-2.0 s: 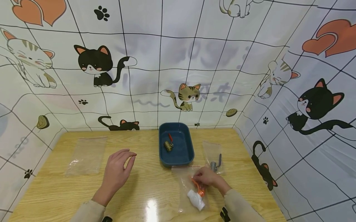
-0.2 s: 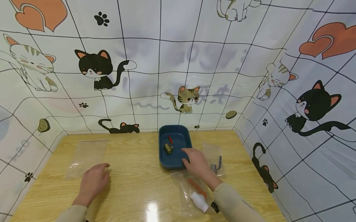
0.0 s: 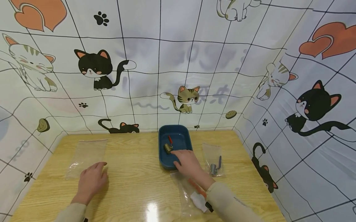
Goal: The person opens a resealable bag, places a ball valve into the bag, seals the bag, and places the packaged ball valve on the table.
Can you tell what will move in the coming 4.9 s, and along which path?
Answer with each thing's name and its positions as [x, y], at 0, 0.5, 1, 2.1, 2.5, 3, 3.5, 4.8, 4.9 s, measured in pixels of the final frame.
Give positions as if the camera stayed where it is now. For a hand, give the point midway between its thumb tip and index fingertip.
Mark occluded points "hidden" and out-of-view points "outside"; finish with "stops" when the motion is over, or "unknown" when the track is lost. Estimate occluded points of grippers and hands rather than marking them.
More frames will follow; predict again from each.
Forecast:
clear resealable bag: [88, 158] [88, 158] [88, 158] [105, 173] [111, 180] [112, 181] [117, 182] [133, 178] [134, 177]
left hand: [107, 168] [105, 167] [107, 168] [112, 170] [115, 168] [113, 164] [115, 163] [148, 162] [150, 162]
right hand: [174, 158] [155, 165] [152, 167] [150, 169] [149, 170] [149, 171] [149, 172] [150, 165] [151, 165]

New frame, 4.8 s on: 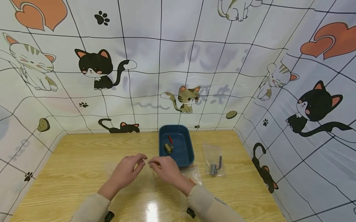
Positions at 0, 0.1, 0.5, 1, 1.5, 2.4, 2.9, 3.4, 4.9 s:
clear resealable bag: [133, 178] [134, 177] [136, 180] [142, 180] [141, 183] [144, 180] [145, 180] stops
left hand: [148, 162] [150, 162] [151, 164] [151, 162] [156, 163] [154, 165] [154, 166] [153, 165] [151, 162]

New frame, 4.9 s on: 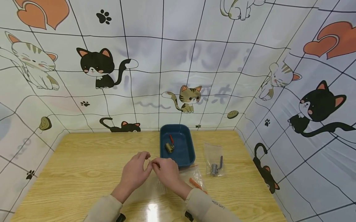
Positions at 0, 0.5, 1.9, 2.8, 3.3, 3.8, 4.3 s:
clear resealable bag: [147, 181] [147, 181] [148, 177] [147, 174] [146, 173] [146, 175] [145, 177]
left hand: [152, 162] [153, 161] [151, 158] [146, 155] [144, 155] [145, 157] [149, 156]
right hand: [152, 164] [153, 163] [158, 163] [161, 163] [163, 167] [157, 167] [156, 169]

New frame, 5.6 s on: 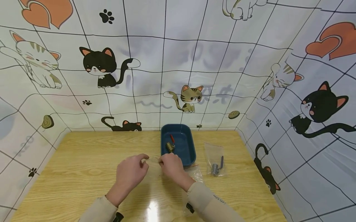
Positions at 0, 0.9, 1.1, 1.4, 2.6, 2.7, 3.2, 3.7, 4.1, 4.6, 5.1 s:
brass ball valve with red handle: [170, 146] [170, 146] [170, 146] [170, 146] [170, 146] [170, 146] [170, 146] [169, 144] [170, 145] [170, 149] [169, 154]
right hand: [161, 164] [162, 164] [162, 163] [161, 164] [160, 155] [164, 152] [172, 147] [172, 151] [171, 150] [172, 151] [172, 154]

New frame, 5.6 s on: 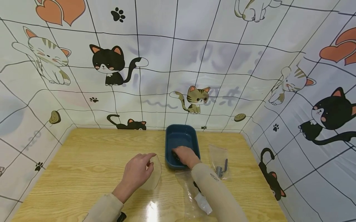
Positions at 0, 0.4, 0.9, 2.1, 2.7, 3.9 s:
brass ball valve with red handle: [176, 155] [177, 156] [178, 156] hidden [164, 160] hidden
right hand: [177, 154] [178, 154] [179, 153] [170, 148] [164, 155] [159, 157]

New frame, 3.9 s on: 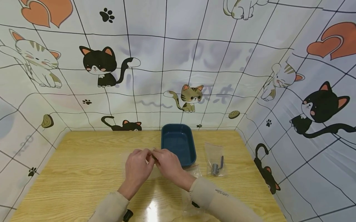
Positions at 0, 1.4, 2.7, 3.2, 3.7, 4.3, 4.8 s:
clear resealable bag: [143, 167] [145, 169] [148, 170] [147, 167] [149, 168] [153, 171] [154, 172]
brass ball valve with red handle: hidden [153, 170] [149, 172] [149, 172] [150, 176] [153, 176] [151, 179]
left hand: [153, 156] [153, 158] [150, 154] [142, 155] [144, 154] [143, 160] [145, 163]
right hand: [154, 157] [156, 170] [153, 175] [155, 165] [158, 161] [167, 162] [168, 160]

